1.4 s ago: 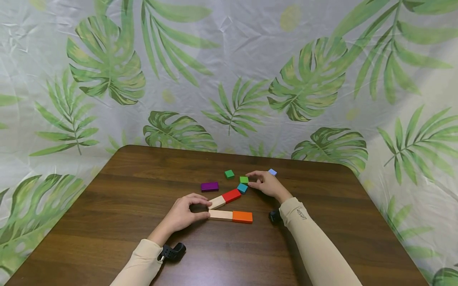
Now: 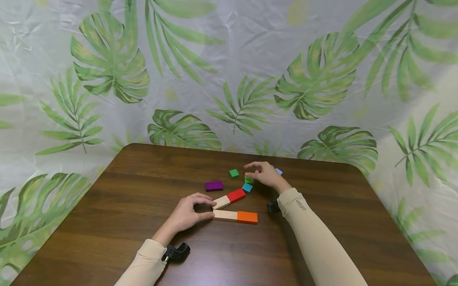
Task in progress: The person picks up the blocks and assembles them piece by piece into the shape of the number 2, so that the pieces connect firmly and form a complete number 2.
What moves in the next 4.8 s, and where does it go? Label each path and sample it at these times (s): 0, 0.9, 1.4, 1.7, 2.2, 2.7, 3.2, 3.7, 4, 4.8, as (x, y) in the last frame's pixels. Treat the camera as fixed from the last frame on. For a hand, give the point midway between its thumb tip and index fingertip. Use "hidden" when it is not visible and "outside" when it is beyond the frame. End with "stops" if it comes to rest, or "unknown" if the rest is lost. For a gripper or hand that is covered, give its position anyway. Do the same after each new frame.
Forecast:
dark green square block: (234, 173) (234, 173) (234, 173) (234, 173) (234, 174) (234, 173) (234, 171) (241, 167) (247, 167) (248, 169)
right hand: (248, 171) (238, 172) (236, 172) (236, 173) (237, 173) (236, 173) (237, 171) (244, 167) (249, 167) (251, 169)

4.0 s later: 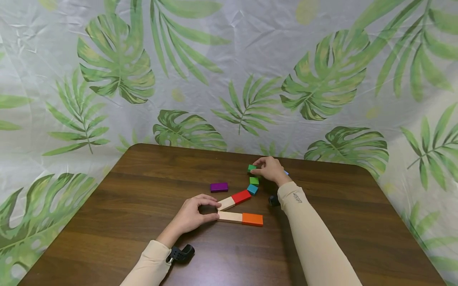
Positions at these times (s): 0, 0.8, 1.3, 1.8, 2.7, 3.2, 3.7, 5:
right hand: (255, 168) (256, 170) (257, 169) (255, 170) (254, 171) (254, 170) (247, 169) (222, 186)

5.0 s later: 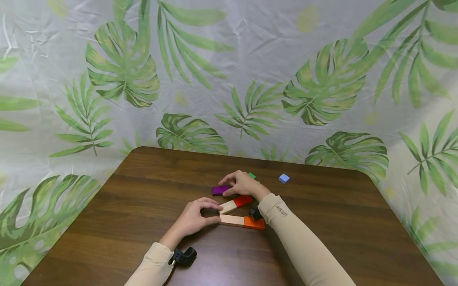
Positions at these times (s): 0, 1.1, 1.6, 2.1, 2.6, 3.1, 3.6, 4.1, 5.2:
purple rectangular block: (221, 191) (227, 186) (233, 182) (235, 180) (236, 180) (235, 180) stops
right hand: (224, 190) (231, 186) (236, 181) (241, 175) (242, 178) (241, 178) (242, 175) (243, 174) (269, 168)

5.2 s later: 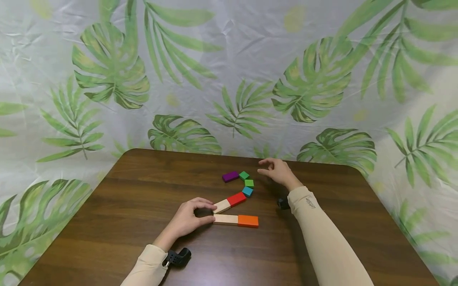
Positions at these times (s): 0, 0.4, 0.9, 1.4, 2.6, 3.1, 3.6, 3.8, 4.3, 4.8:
light blue square block: (276, 175) (276, 175) (277, 175) (277, 175) (277, 175) (276, 175) (275, 175) (272, 174) (253, 173) (232, 179)
right hand: (261, 166) (274, 171) (279, 175) (279, 176) (280, 176) (280, 177) (278, 176) (275, 175) (257, 175) (236, 181)

